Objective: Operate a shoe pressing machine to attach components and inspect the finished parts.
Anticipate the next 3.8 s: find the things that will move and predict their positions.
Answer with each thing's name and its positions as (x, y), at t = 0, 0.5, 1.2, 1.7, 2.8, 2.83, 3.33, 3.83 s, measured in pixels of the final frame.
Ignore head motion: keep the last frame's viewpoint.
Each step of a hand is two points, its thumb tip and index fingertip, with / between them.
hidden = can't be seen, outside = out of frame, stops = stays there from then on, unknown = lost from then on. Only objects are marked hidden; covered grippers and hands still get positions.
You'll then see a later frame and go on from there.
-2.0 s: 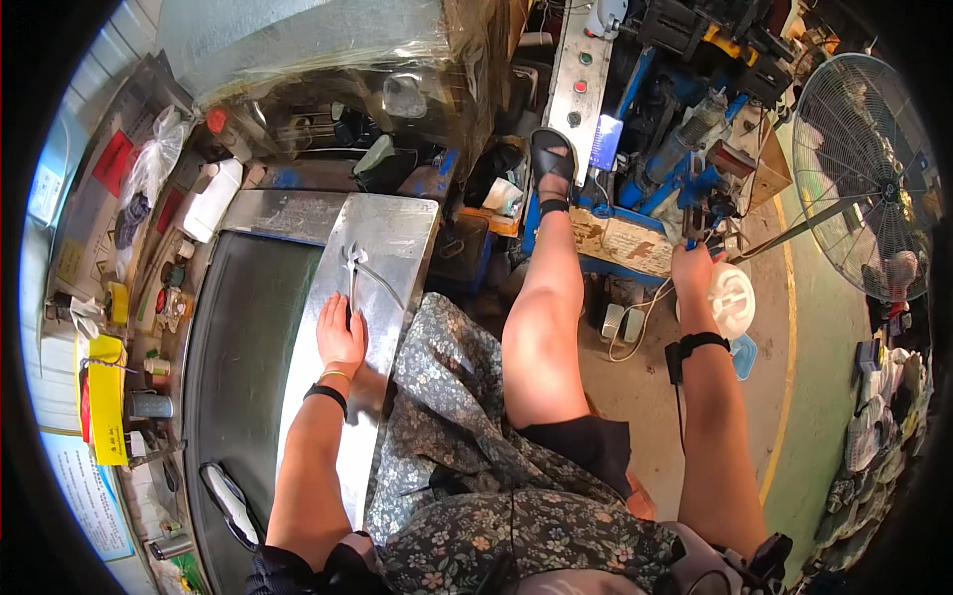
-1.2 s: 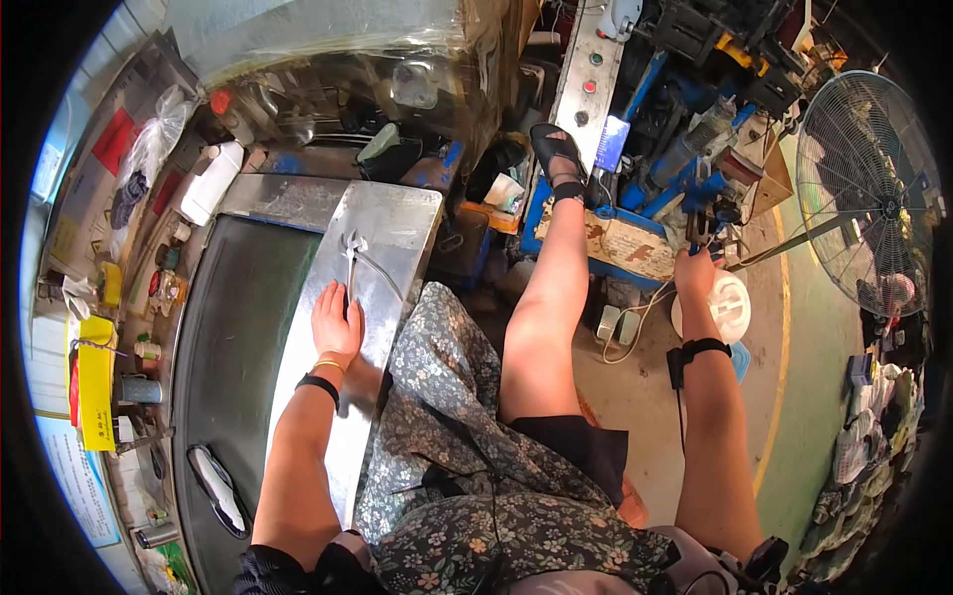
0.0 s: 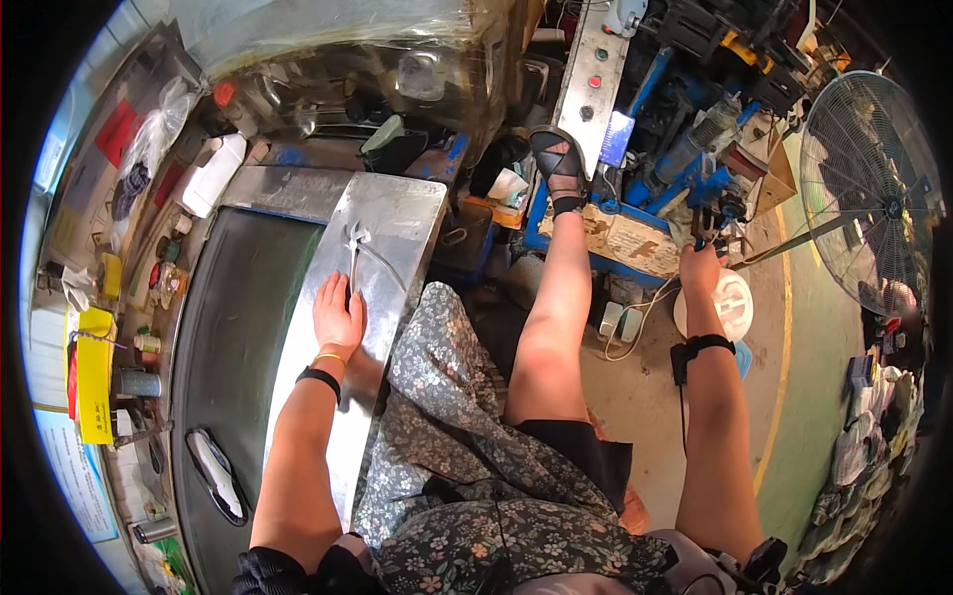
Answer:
right hand: (692, 246)/(704, 244) (691, 247)/(703, 247) (691, 248)/(704, 245) (691, 246)/(704, 246) (678, 246)/(679, 257) (678, 247)/(678, 257) (686, 245)/(695, 247) (692, 245)/(699, 248)

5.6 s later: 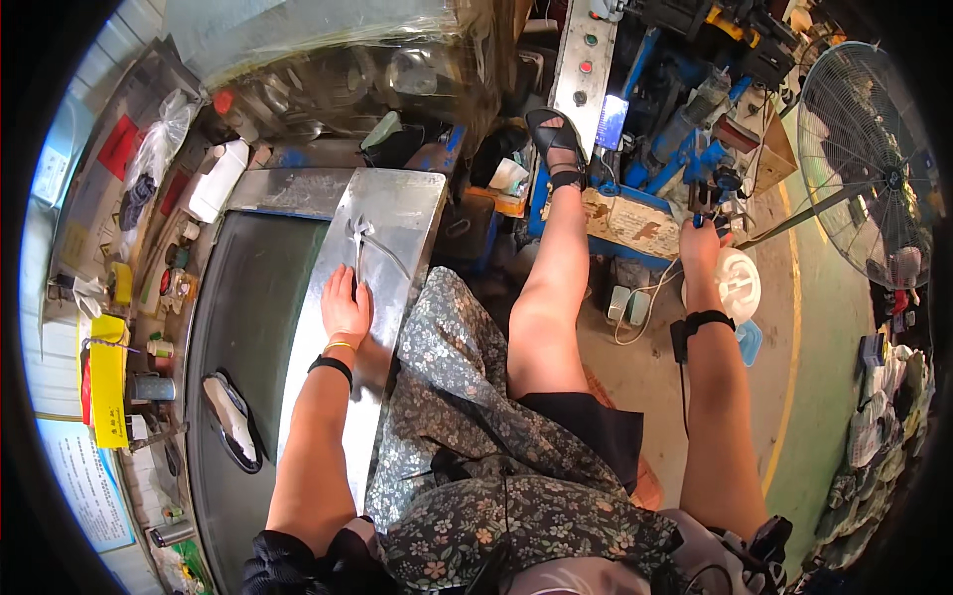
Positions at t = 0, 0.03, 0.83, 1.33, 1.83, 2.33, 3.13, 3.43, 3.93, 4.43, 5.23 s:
black shoe with white insole: (232, 421) (232, 421) (232, 421) (232, 421) (228, 403) (338, 420) outside (438, 545) (419, 451) (434, 452) (402, 470)
left hand: (360, 286)/(349, 269) (360, 286)/(349, 269) (362, 285)/(350, 268) (371, 290)/(357, 273) (248, 412)/(243, 427) (384, 409)/(371, 398) (436, 310)/(460, 324) (446, 351)/(440, 311) (437, 355)/(426, 325) (442, 343)/(433, 314) (399, 367)/(389, 347)
right hand: (690, 221)/(700, 223) (690, 221)/(700, 223) (691, 220)/(698, 224) (689, 222)/(705, 223) (695, 220)/(713, 219) (456, 303)/(460, 260) (446, 407)/(450, 350) (445, 370)/(461, 318) (480, 354)/(451, 378) (464, 390)/(467, 363) (423, 384)/(452, 345)

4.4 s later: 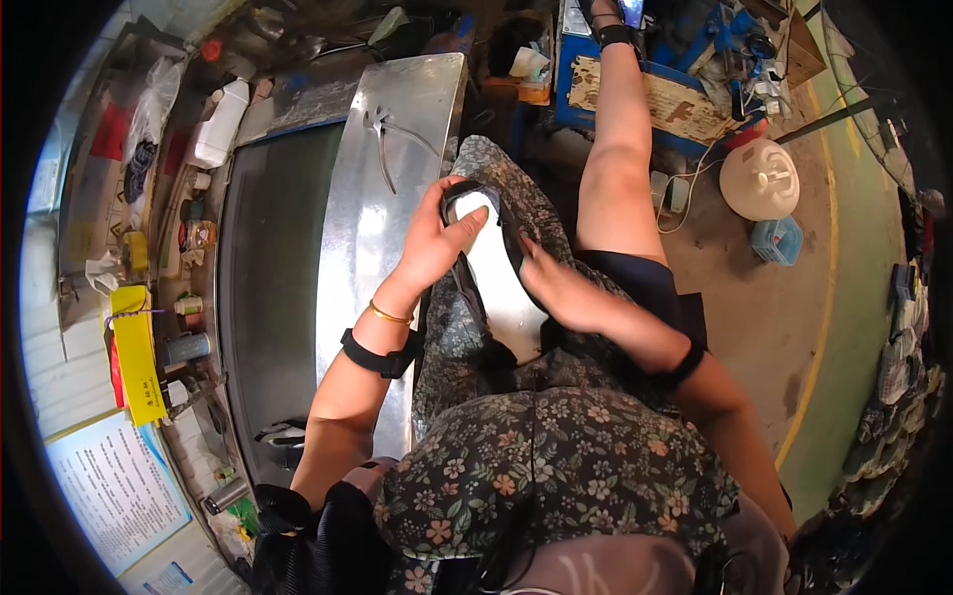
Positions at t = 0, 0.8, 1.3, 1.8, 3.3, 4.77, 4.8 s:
black shoe with white insole: (493, 274) (458, 274) (474, 281) (494, 273) (327, 62) (347, 41) (347, 41)
left hand: (482, 211)/(468, 184) (436, 245)/(423, 228) (411, 179)/(457, 171) (477, 200)/(480, 177) (322, 59)/(309, 52) (369, 274)/(354, 259) (366, 288)/(349, 273)
right hand: (512, 259)/(511, 235) (465, 257)/(492, 215) (499, 276)/(515, 224) (484, 180)/(470, 182) (557, 255)/(544, 239) (551, 261)/(547, 245) (552, 262)/(550, 247)

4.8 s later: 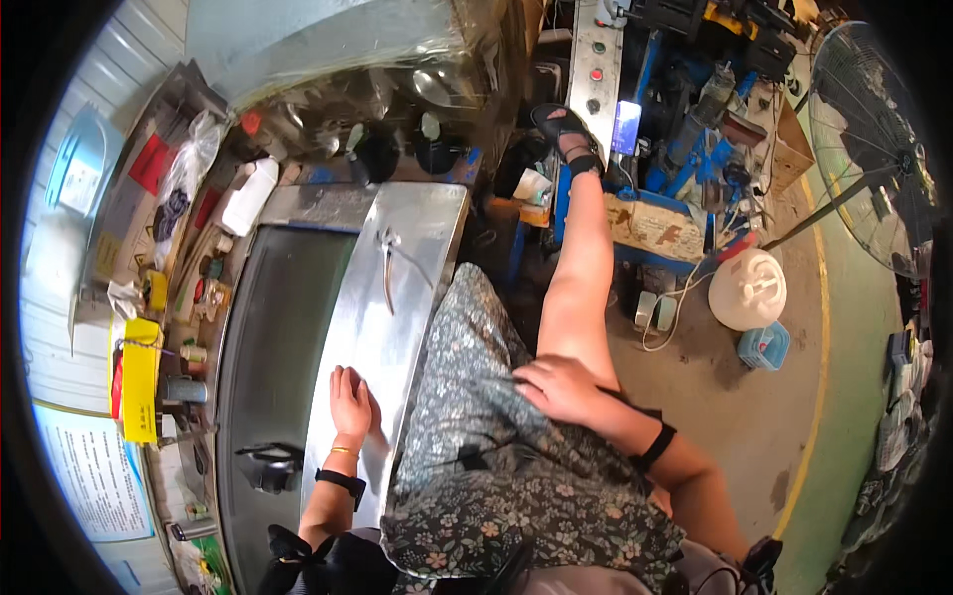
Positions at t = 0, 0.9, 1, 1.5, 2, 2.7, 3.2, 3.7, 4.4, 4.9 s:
left hand: (360, 386)/(347, 369) (358, 400)/(349, 384) (357, 402)/(348, 386) (356, 405)/(347, 389) (359, 387)/(350, 371) (366, 387)/(352, 371) (367, 380)/(353, 364) (369, 373)/(355, 358) (367, 381)/(354, 366) (370, 394)/(355, 377)
right hand: (522, 390)/(522, 377) (506, 425)/(504, 408) (504, 426)/(504, 409) (530, 397)/(529, 382) (524, 398)/(527, 384) (532, 387)/(529, 368) (533, 362)/(526, 355) (428, 336)/(424, 327) (363, 271)/(361, 263) (392, 238)/(388, 231)

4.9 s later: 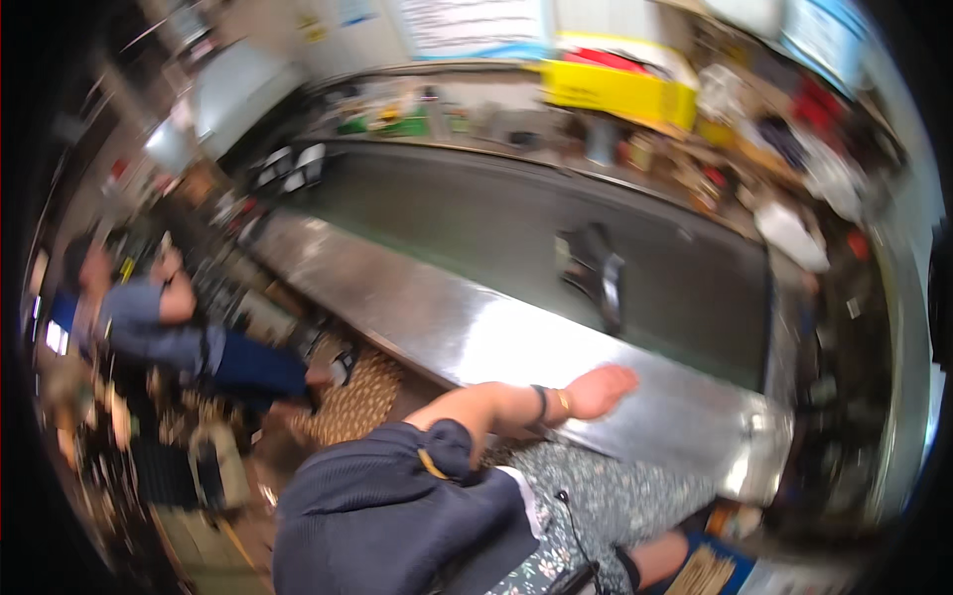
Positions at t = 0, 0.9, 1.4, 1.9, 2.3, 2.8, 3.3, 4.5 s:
black shoe with white insole: (591, 271) (640, 304) (601, 552) (602, 552) (607, 534) (606, 535) (614, 543) (605, 543)
left hand: (615, 397)/(633, 383) (616, 311)/(629, 307) (619, 547)/(684, 512) (701, 511)/(686, 526) (659, 520)/(693, 503) (650, 522)/(678, 500) (666, 510)/(695, 504) (685, 518)/(683, 521)
right hand: (750, 434)/(755, 425) (649, 582)/(660, 578) (659, 534)/(689, 527) (641, 543)/(675, 533) (619, 537)/(640, 535) (634, 538)/(632, 522) (613, 550)/(647, 543) (669, 550)/(682, 528)

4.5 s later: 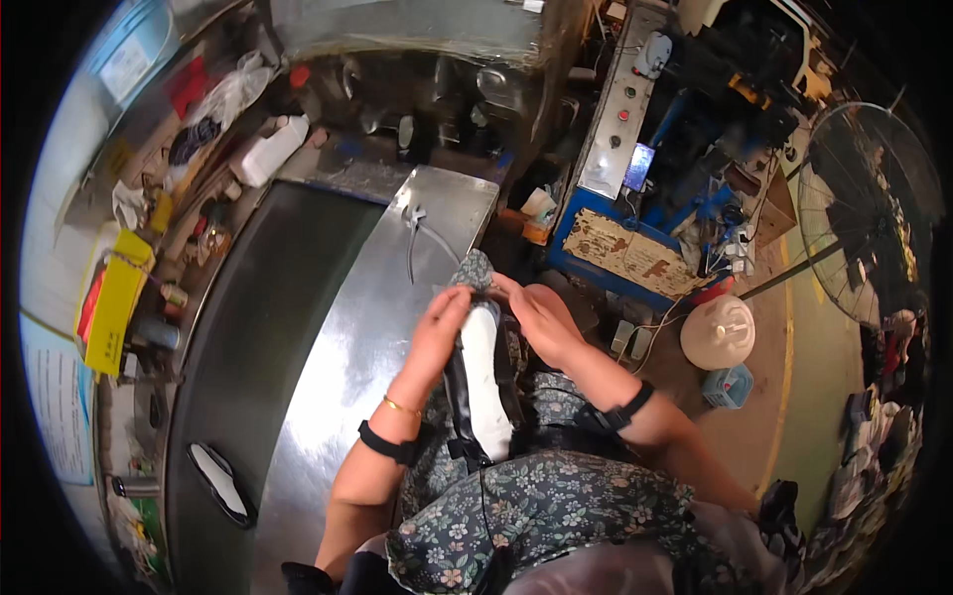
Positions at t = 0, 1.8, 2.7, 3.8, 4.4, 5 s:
black shoe with white insole: (484, 381) (500, 238) (391, 145) (427, 135) (427, 135) hidden
black shoe with white insole: (220, 482) (220, 482) (220, 482) (355, 366) (560, 386) (498, 372)
left hand: (461, 293)/(473, 291) (431, 303)/(404, 275) (441, 301)/(414, 277) (352, 413)/(355, 396) (478, 294)/(478, 282) (486, 325)/(468, 295)
right hand: (502, 304)/(486, 290) (572, 249)/(570, 224) (411, 165)/(418, 142) (447, 276)/(440, 249) (495, 344)/(489, 299) (533, 311)/(505, 333)

